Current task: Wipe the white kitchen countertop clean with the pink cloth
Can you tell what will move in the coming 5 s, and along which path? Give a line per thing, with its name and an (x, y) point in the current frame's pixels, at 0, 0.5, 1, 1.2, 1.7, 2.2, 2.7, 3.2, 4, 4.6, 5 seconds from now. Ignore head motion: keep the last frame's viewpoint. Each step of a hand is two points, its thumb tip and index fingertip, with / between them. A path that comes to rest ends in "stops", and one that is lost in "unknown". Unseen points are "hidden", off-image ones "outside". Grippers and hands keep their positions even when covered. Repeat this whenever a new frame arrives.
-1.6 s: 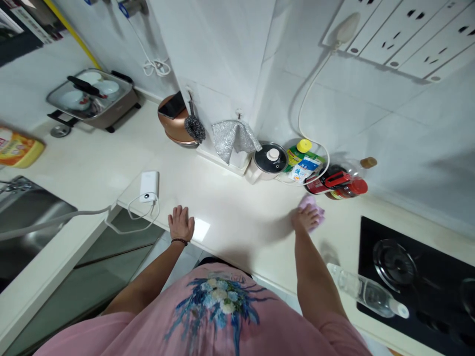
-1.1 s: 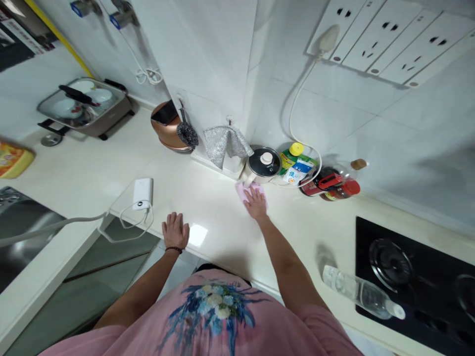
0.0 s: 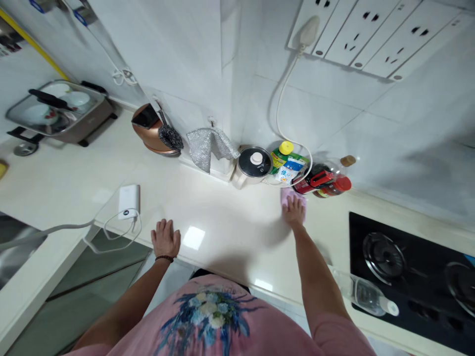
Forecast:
pink cloth: (292, 202) (317, 211) (306, 237) (293, 256) (271, 255) (256, 216) (279, 254) (239, 258) (276, 231) (283, 238) (252, 246)
right hand: (285, 204)/(288, 197) (307, 211)/(314, 207) (295, 241)/(303, 233) (282, 261)/(290, 251) (264, 263)/(268, 248) (234, 225)/(238, 215) (269, 261)/(273, 248) (232, 270)/(233, 254) (265, 237)/(271, 227) (276, 243)/(280, 232) (245, 257)/(247, 242)

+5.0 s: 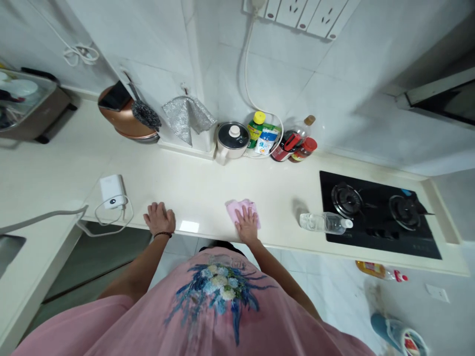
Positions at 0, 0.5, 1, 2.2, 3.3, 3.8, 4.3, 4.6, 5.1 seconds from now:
pink cloth: (243, 213) (241, 219) (241, 219) (241, 219) (248, 183) (301, 172) (310, 194) (276, 205) (260, 227)
clear plastic water bottle: (325, 222) (325, 222) (301, 205) (331, 222) stops
right hand: (237, 222)/(238, 210) (311, 228)/(334, 235) (296, 214)/(307, 206) (298, 224)/(303, 220) (247, 191)/(245, 183) (294, 175)/(298, 171) (300, 193)/(307, 192) (267, 210)/(274, 203) (250, 233)/(258, 224)

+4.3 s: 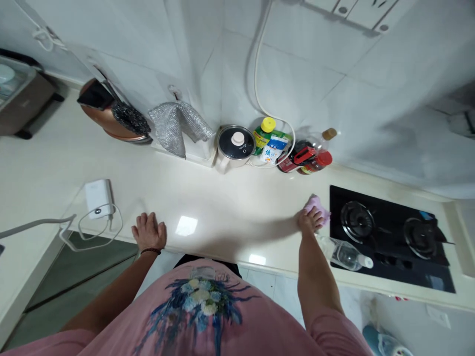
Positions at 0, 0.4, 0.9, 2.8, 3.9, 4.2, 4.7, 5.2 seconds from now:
pink cloth: (317, 211) (278, 222) (258, 245) (322, 204) (323, 278) (328, 258) (270, 221) (325, 248)
clear plastic water bottle: (344, 254) (344, 254) (344, 254) (344, 254) (344, 254) (339, 257) (292, 186) (292, 186)
right hand: (307, 209)/(314, 207) (268, 227)/(276, 219) (248, 251)/(257, 241) (311, 204)/(319, 203) (330, 280)/(323, 269) (335, 262)/(330, 254) (268, 229)/(267, 220) (308, 244)/(316, 239)

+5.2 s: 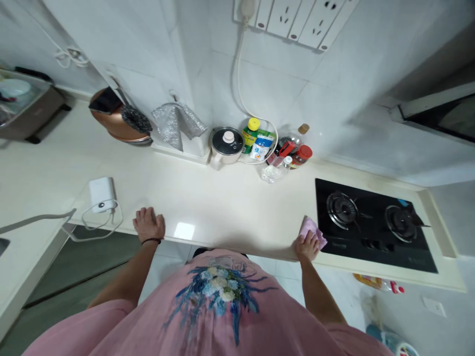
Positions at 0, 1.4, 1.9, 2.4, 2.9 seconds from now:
pink cloth: (312, 233) (267, 205) (256, 229) (280, 225) (210, 213)
right hand: (298, 231)/(305, 226) (250, 212)/(255, 204) (251, 241)/(252, 229) (267, 224)/(273, 217) (231, 223)/(235, 210)

